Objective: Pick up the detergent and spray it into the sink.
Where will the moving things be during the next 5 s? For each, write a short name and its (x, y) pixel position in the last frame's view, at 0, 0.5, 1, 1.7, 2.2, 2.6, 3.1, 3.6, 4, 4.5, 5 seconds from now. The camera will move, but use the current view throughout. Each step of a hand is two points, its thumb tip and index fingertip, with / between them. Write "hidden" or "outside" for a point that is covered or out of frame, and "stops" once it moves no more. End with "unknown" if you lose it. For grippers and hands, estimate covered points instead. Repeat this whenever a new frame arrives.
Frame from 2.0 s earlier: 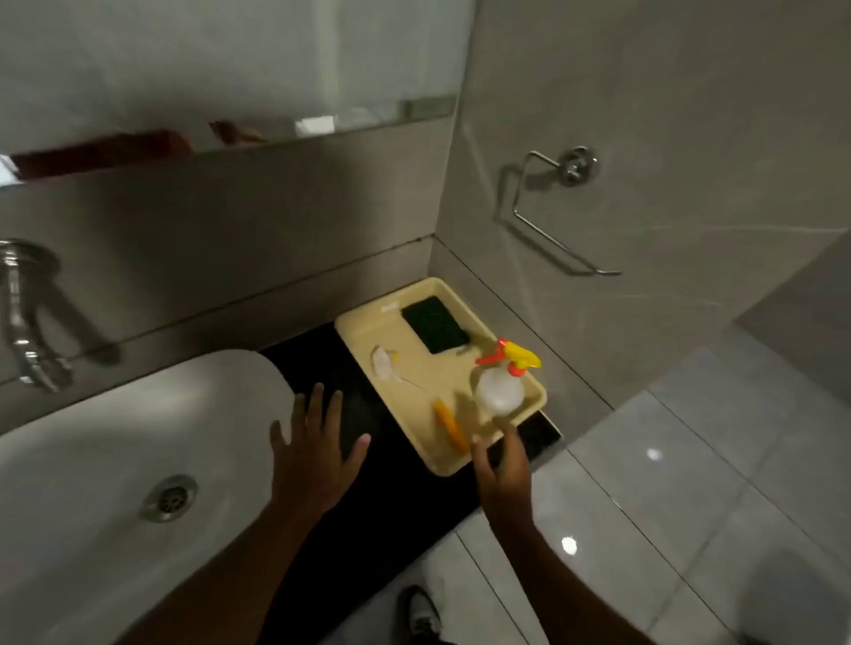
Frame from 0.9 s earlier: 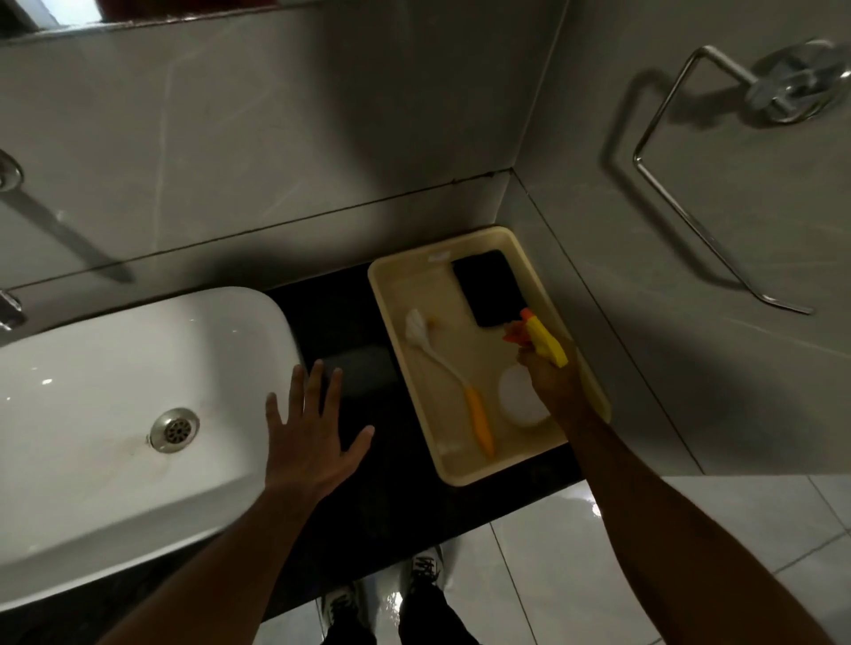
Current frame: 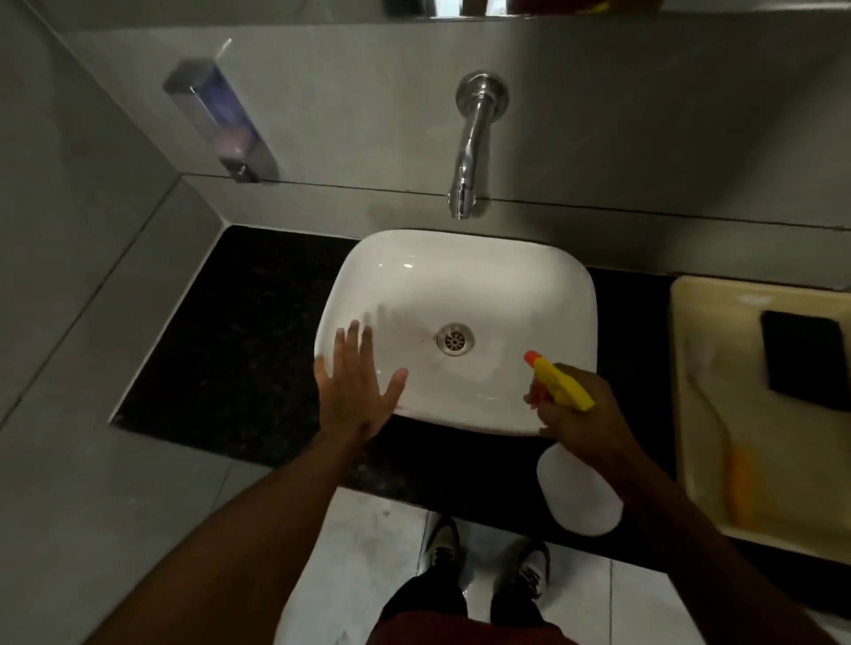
white spray bottle with yellow trigger head: (573, 459) (518, 503) (501, 491) (521, 448) (559, 456) (548, 448) (472, 425) (574, 429) (519, 455) (708, 496) outside
left hand: (400, 372)/(363, 331) (371, 348)/(328, 308) (369, 345)/(332, 308) (372, 348)/(335, 309) (373, 348)/(337, 310) (373, 348)/(338, 310) (372, 349)/(338, 309) (373, 349)/(338, 309) (372, 350)/(338, 311) (594, 391)/(570, 335) (646, 430)/(626, 371)
right hand: (542, 410)/(532, 398) (488, 441)/(482, 444) (465, 410)/(460, 415) (478, 369)/(486, 370) (508, 376)/(519, 375) (504, 369)/(516, 372) (421, 346)/(427, 344) (518, 346)/(529, 351) (467, 379)/(466, 373) (730, 456)/(728, 435) outside

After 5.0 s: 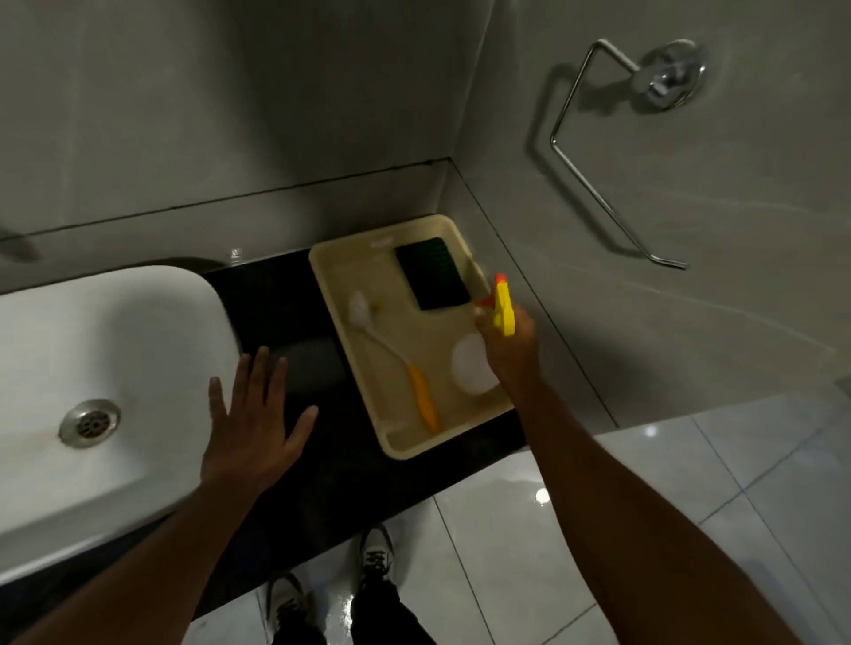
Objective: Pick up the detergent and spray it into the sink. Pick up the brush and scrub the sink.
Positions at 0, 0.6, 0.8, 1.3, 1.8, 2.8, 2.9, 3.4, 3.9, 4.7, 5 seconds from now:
white brush with orange handle: (400, 359) (402, 358) (407, 354) (404, 359) (319, 335) (121, 443) (126, 448) (16, 509) outside (55, 465) (79, 421)
left hand: (311, 411)/(278, 363) (316, 407)/(276, 359) (316, 407)/(276, 359) (321, 409)/(275, 356) (129, 434)/(102, 402) outside outside outside outside outside outside
right hand: (478, 316)/(486, 309) (414, 410)/(418, 395) (415, 382)/(419, 365) (420, 377)/(420, 375) (322, 361)/(334, 376) (114, 456)/(154, 441) (112, 465)/(151, 452) outside/(56, 504) outside/(9, 505) (60, 466)/(98, 451) (77, 438)/(115, 426)

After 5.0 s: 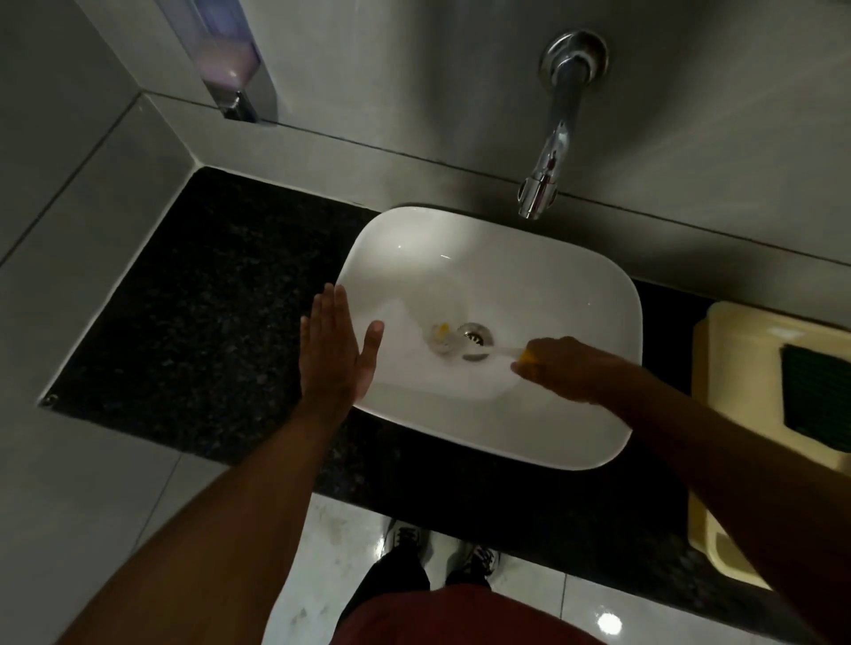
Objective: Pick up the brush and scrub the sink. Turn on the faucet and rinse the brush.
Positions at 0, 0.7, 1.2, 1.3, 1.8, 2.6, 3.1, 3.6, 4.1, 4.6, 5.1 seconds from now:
white brush with orange handle: (504, 351) (497, 336) (487, 347) (514, 349) (509, 355) (556, 380) (550, 377) (548, 364) (545, 359) (541, 383) (535, 400)
left hand: (375, 323)/(336, 289) (367, 304)/(332, 273) (372, 321)/(338, 290) (375, 321)/(341, 290) (375, 320)/(339, 287) (541, 180)/(548, 176) (537, 185)/(548, 192) (561, 196)/(531, 173) (545, 215)/(550, 199) (551, 212)/(537, 198) (545, 204)/(542, 197)
right hand: (509, 367)/(531, 373) (498, 358)/(513, 365) (493, 364)/(508, 365) (525, 365)/(539, 370) (515, 367)/(532, 377) (558, 386)/(565, 418) (556, 375)/(555, 411) (554, 360)/(541, 391) (552, 355)/(538, 384) (545, 385)/(537, 414) (545, 396)/(537, 431)

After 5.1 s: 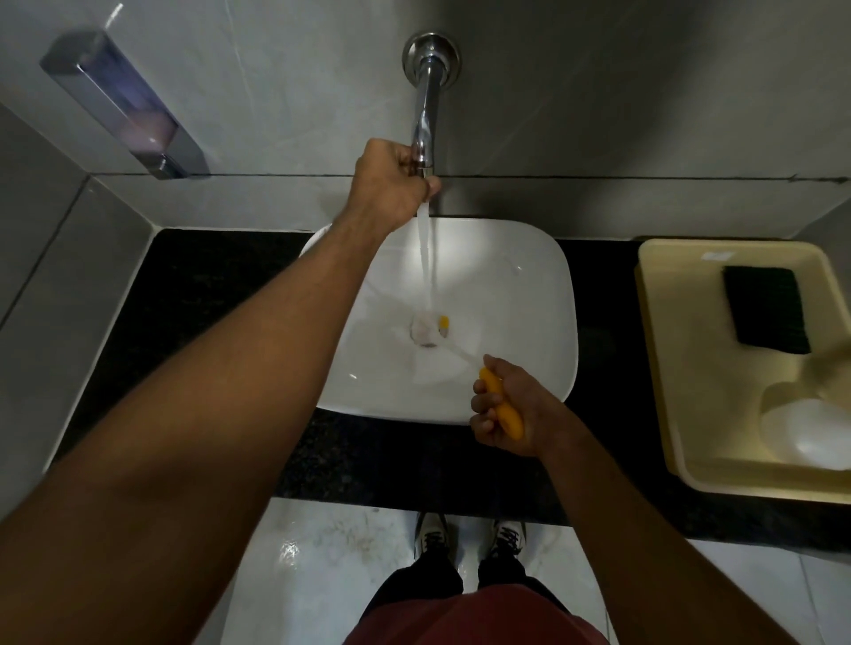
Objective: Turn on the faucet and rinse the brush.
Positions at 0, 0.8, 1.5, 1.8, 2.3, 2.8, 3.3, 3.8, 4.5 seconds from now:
white brush with orange handle: (472, 363) (444, 346) (485, 321) (470, 320) (478, 325) (473, 330) (482, 338) (463, 330) (467, 342)
right hand: (482, 358)/(477, 390) (455, 337)/(446, 369) (488, 321)/(472, 347) (476, 316)/(462, 345) (487, 322)/(475, 349) (481, 325)/(467, 349) (498, 338)/(473, 368) (472, 333)/(448, 355) (474, 339)/(468, 369)

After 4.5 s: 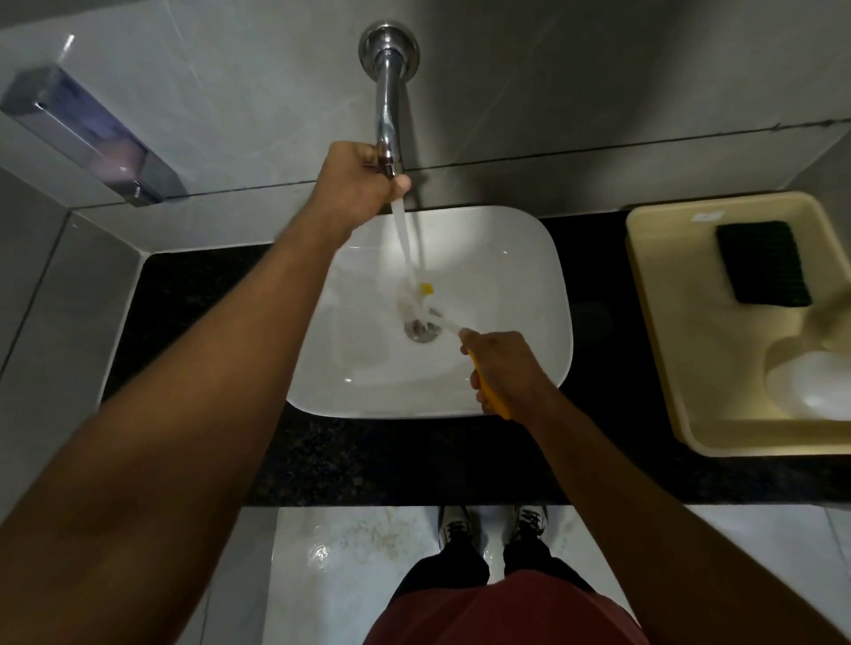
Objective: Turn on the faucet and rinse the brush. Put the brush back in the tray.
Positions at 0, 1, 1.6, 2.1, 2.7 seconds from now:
white brush with orange handle: (457, 334) (478, 339) (462, 333) (523, 334) (762, 365)
left hand: (403, 184)/(400, 178) (398, 180)/(396, 168) (411, 166)/(391, 173) (431, 271)/(420, 275) (603, 337)/(577, 286)
right hand: (464, 330)/(462, 361) (483, 327)/(482, 349) (468, 329)/(467, 351) (535, 334)/(524, 355) (765, 386)/(758, 377)

